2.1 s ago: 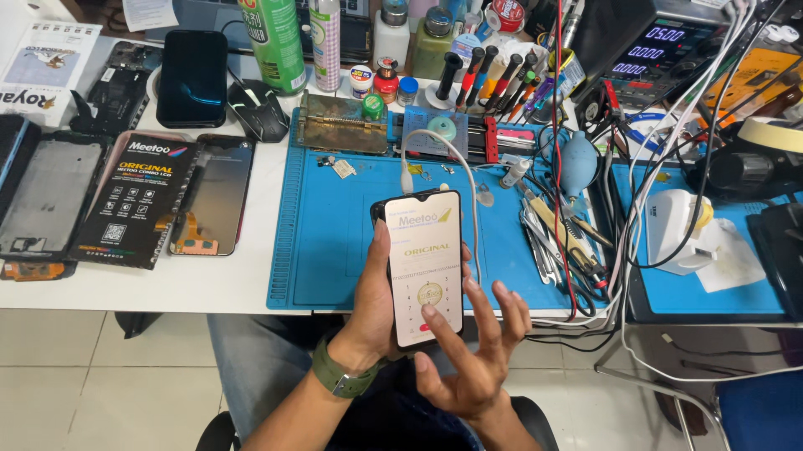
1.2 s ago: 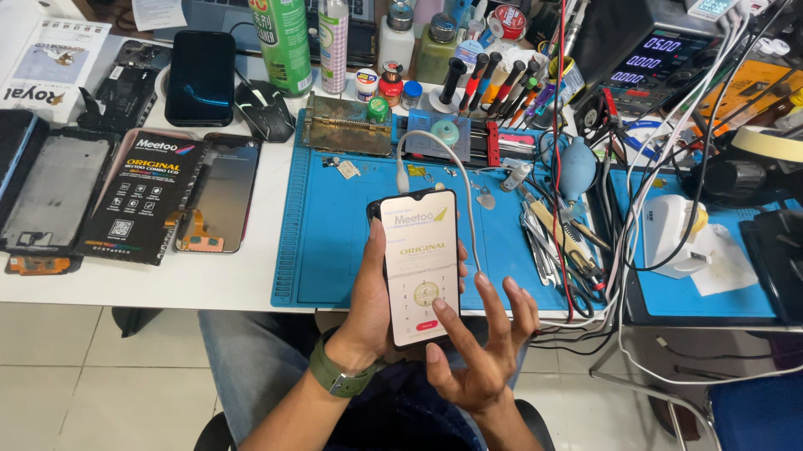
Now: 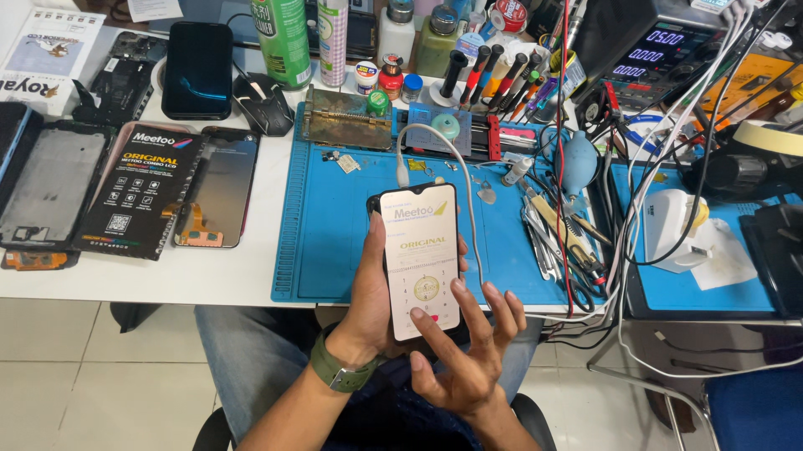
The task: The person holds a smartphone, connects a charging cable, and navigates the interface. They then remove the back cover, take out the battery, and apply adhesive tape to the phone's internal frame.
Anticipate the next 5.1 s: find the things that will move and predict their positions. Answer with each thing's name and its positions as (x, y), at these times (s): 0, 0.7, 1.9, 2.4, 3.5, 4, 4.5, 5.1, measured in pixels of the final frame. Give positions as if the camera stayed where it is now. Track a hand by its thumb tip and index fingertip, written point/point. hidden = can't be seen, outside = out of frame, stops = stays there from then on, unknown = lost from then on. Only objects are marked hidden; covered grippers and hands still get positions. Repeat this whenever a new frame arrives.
left hand: (373, 223)/(457, 223) (372, 224)/(458, 220) (369, 218)/(455, 218) (370, 217)/(456, 216) (372, 218)/(456, 218) (372, 219)/(454, 219) (379, 229)/(455, 241) (374, 229)/(449, 236)
right hand: (417, 359)/(416, 324) (438, 355)/(433, 320) (454, 369)/(446, 331) (454, 375)/(445, 337) (434, 380)/(425, 338) (450, 385)/(447, 339) (437, 365)/(434, 320) (439, 335)/(464, 281)

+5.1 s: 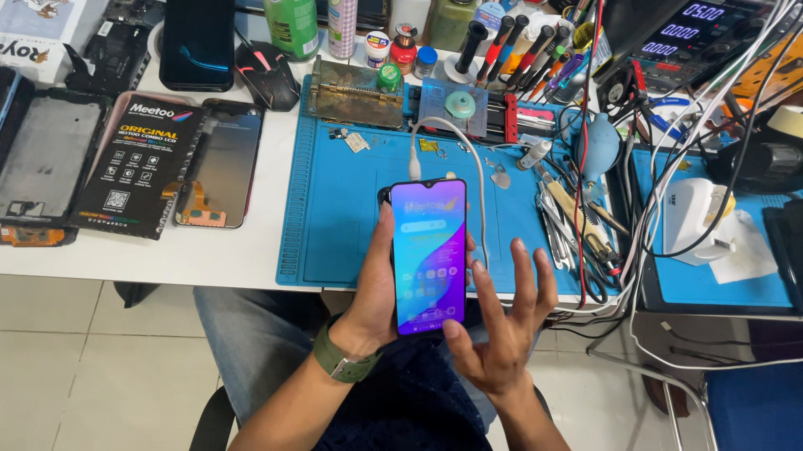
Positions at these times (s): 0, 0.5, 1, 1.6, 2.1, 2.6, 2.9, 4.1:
replacement phone screen: (429, 257) (427, 248) (428, 250) (430, 253) (432, 262) (431, 262) (422, 253) (404, 228)
black phone body frame: (385, 197) (378, 205) (377, 210) (381, 215) (386, 226) (395, 230) (372, 215) (345, 186)
white charging cable: (476, 155) (469, 158) (470, 164) (474, 167) (482, 181) (489, 188) (463, 172) (441, 163)
left hand: (385, 216)/(463, 224) (380, 225)/(455, 227) (381, 232)/(456, 226) (382, 238)/(440, 228) (391, 253)/(437, 234) (402, 252)/(442, 228) (374, 236)/(439, 224) (350, 201)/(429, 185)
right hand: (451, 329)/(478, 273) (396, 371)/(413, 307) (422, 328)/(451, 272) (406, 346)/(427, 281) (444, 302)/(461, 241) (447, 276)/(461, 210) (421, 311)/(426, 249) (415, 340)/(422, 297)

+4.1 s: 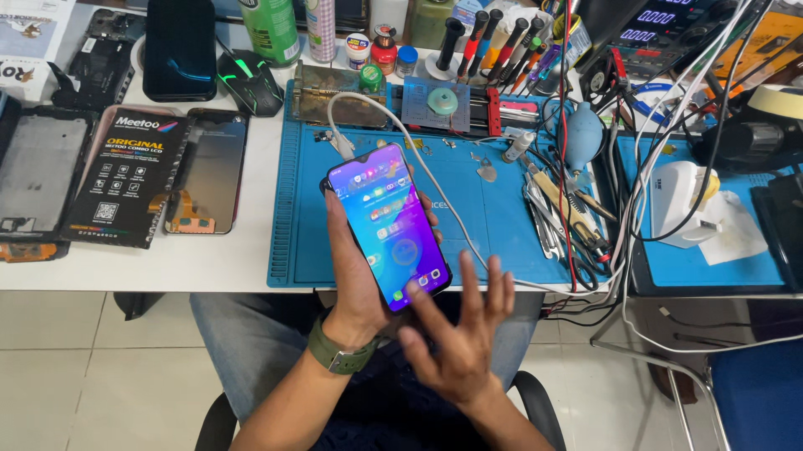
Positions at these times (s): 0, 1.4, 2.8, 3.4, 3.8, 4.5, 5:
replacement phone screen: (388, 225) (385, 226) (409, 240) (425, 309) (439, 339) (377, 231) (402, 221)
black phone body frame: (326, 187) (322, 190) (366, 254) (392, 233) (416, 260) (321, 174) (383, 237)
white charging cable: (420, 159) (423, 165) (431, 159) (489, 213) (511, 235) (652, 368) hidden
left hand: (332, 202)/(411, 182) (327, 206)/(409, 194) (347, 219)/(426, 195) (387, 253)/(481, 278) (408, 276)/(496, 311) (324, 188)/(403, 191) (352, 211)/(407, 188)
right hand: (405, 336)/(410, 293) (388, 357)/(392, 296) (475, 300)/(446, 287) (544, 224)/(523, 198) (471, 266)/(459, 258) (598, 389)/(588, 386) (422, 319)/(452, 225)

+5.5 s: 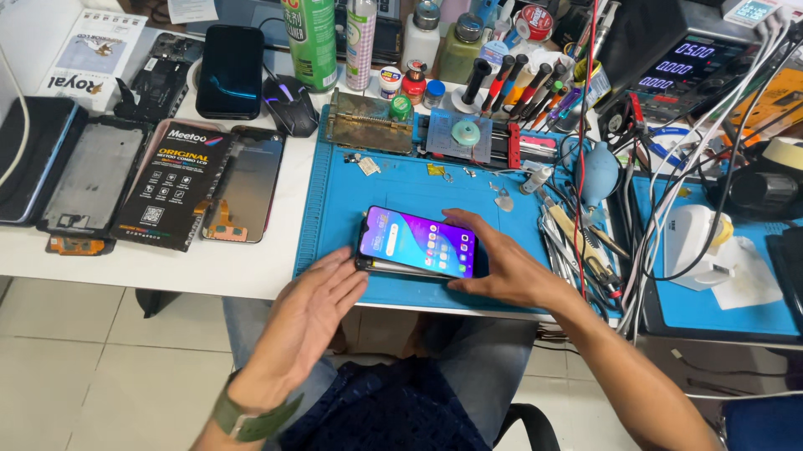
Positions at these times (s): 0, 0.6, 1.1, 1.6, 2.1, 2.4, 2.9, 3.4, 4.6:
replacement phone screen: (418, 243) (422, 243) (375, 247) (377, 247) (377, 248) (377, 249) (375, 250) (376, 251) (514, 226)
black phone body frame: (408, 263) (422, 270) (436, 254) stops
left hand: (333, 273)/(350, 256) (391, 281)/(413, 192) (352, 296)/(355, 195) (356, 294)/(361, 198) (357, 292)/(360, 200) (355, 292)/(358, 199) (355, 294)/(358, 198) (352, 296)/(356, 202) (418, 293)/(432, 223)
right hand: (454, 295)/(446, 216) (444, 289)/(434, 210) (456, 285)/(452, 249) (453, 272)/(443, 238) (451, 268)/(433, 247) (462, 273)/(434, 256) (450, 254)/(435, 231) (450, 253)/(431, 239) (529, 238)/(539, 196)

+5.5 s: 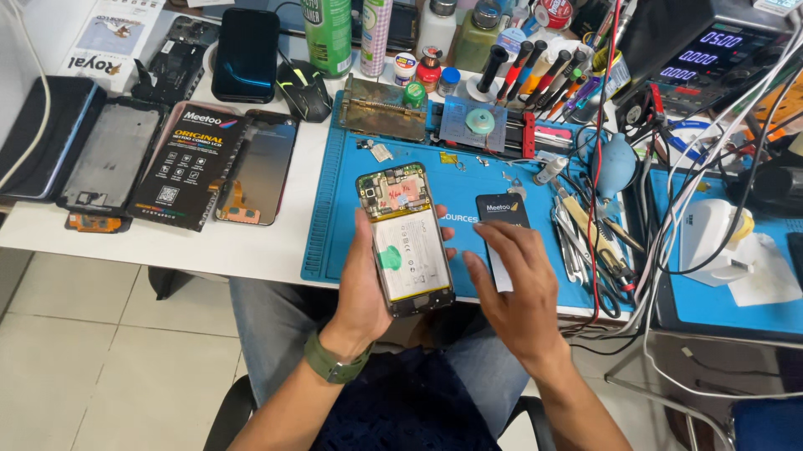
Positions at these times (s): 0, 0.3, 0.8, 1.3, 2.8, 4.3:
black phone body frame: (405, 241) (398, 230) (381, 224) (381, 219) (376, 218) (423, 208)
white phone battery with green tab: (410, 254) (407, 247) (393, 238) (392, 248) (386, 230) (367, 204)
left hand: (365, 217)/(421, 198) (355, 242)/(408, 202) (335, 246)/(371, 202) (353, 233)/(364, 199) (328, 227)/(375, 201) (305, 231)/(329, 197)
right hand: (469, 258)/(473, 232) (403, 286)/(420, 250) (398, 268)/(391, 265) (393, 256)/(406, 223) (379, 263)/(381, 278) (472, 257)/(463, 238)

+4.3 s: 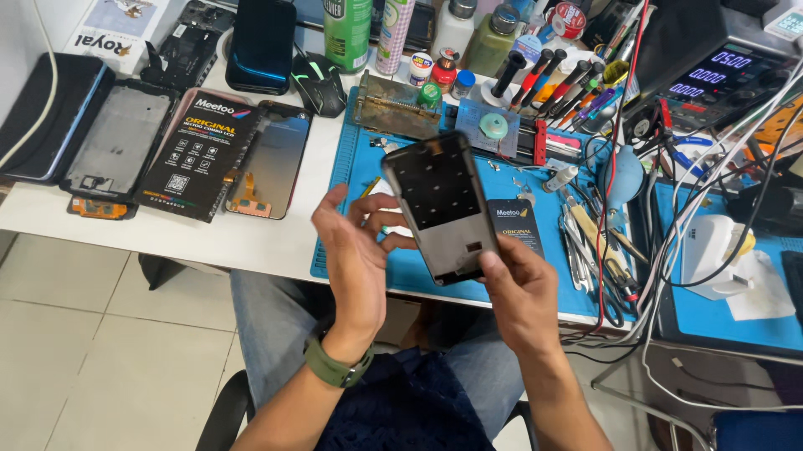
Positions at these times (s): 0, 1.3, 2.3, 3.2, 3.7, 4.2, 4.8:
black phone body frame: (440, 208) (434, 226) (438, 258) (443, 236) (452, 275) (452, 249) (452, 239)
left hand: (329, 226)/(348, 192) (398, 235)/(411, 199) (390, 242)/(428, 212) (414, 266)/(417, 211) (397, 246)/(494, 248) (412, 249)/(456, 257) (409, 254)/(414, 265)
right hand: (489, 260)/(479, 240) (423, 277)/(413, 199) (454, 268)/(505, 245) (454, 283)/(520, 238) (574, 309)/(555, 294) (404, 338)/(442, 318) (383, 359)/(444, 309)

